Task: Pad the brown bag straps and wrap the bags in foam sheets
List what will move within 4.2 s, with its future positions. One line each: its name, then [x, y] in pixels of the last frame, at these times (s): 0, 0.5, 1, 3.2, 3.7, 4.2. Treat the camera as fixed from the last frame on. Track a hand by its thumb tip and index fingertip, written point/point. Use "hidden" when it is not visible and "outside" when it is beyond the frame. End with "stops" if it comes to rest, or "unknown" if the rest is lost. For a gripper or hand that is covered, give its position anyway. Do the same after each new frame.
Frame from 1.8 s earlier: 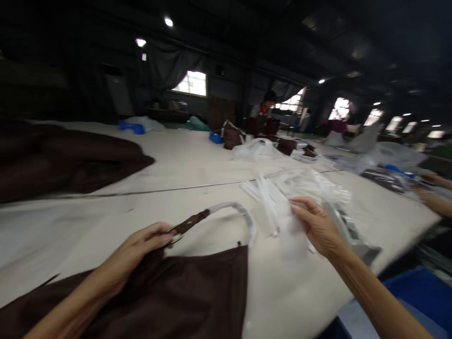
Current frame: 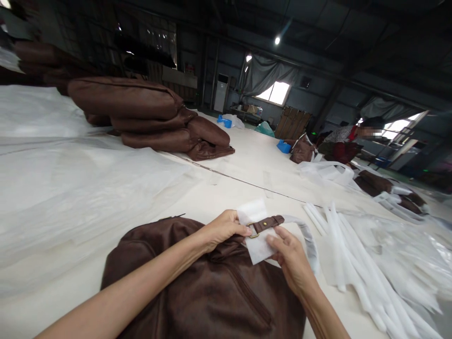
brown leather handbag: [205, 292] [208, 294] [215, 282] hidden hidden [262, 287]
small white foam piece: [256, 231] [260, 228] [259, 231] hidden hidden [274, 236]
right hand: [267, 240]/[265, 229] [267, 237]/[265, 236] [262, 234]/[268, 238] outside outside outside

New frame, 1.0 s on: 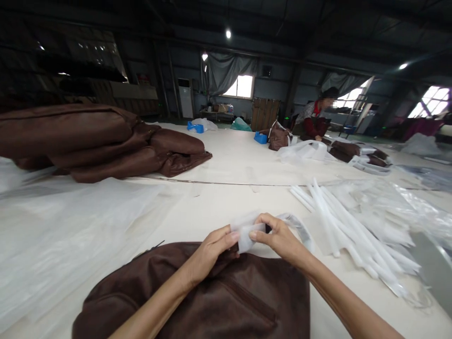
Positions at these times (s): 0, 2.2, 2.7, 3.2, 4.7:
brown leather handbag: [212, 301] hidden hidden [262, 286] [251, 262]
small white foam piece: [246, 233] hidden hidden [273, 233] [253, 232]
right hand: [250, 234]/[258, 236] outside outside outside [253, 237]/[252, 240]

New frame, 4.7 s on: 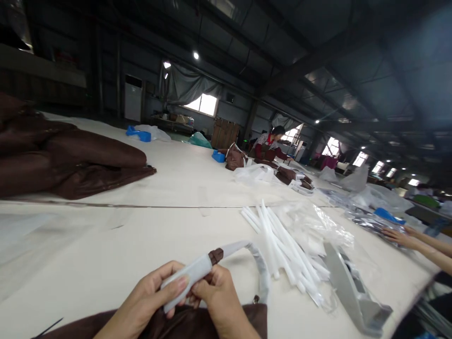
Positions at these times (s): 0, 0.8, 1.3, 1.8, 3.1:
brown leather handbag: [180, 325] [177, 332] outside outside outside
small white foam piece: [187, 280] [200, 277] [167, 217] [166, 242] [166, 242]
left hand: [192, 277]/[190, 289] [206, 279]/[207, 288] [181, 212]/[176, 225] [77, 320]/[76, 327] outside
right hand: [188, 285]/[188, 288] [209, 252]/[208, 270] outside outside outside/[256, 318]

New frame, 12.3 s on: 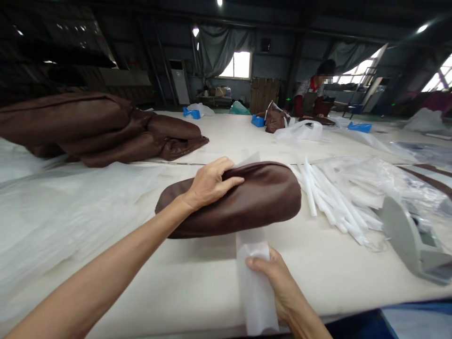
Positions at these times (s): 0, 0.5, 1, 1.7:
brown leather handbag: [233, 200] [226, 180] [224, 167] [228, 167]
long white foam strip: [256, 278] [246, 259] [254, 253] [261, 228]
short translucent foam sheet: [247, 160] [240, 141] [232, 123] [242, 123]
left hand: [242, 178]/[232, 180] [232, 155]/[223, 155] [231, 145]/[218, 144] [238, 144]/[225, 141]
right hand: [250, 265]/[250, 256] [246, 279]/[239, 281] [260, 296]/[255, 299] [249, 264]/[251, 240]

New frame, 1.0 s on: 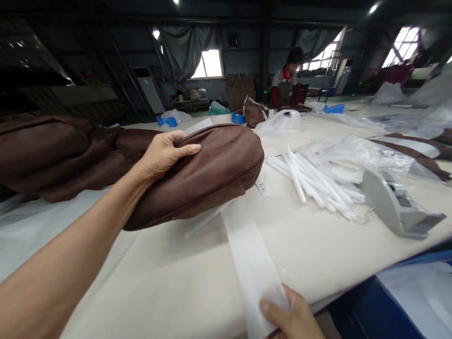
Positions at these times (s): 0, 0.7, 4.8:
brown leather handbag: [201, 174] [205, 173] [222, 210]
long white foam strip: [251, 254] [254, 228] [249, 300]
short translucent foam sheet: [200, 126] [211, 125] hidden
right hand: [261, 298]/[259, 301] [247, 267]/[246, 242] [249, 305]/[264, 315]

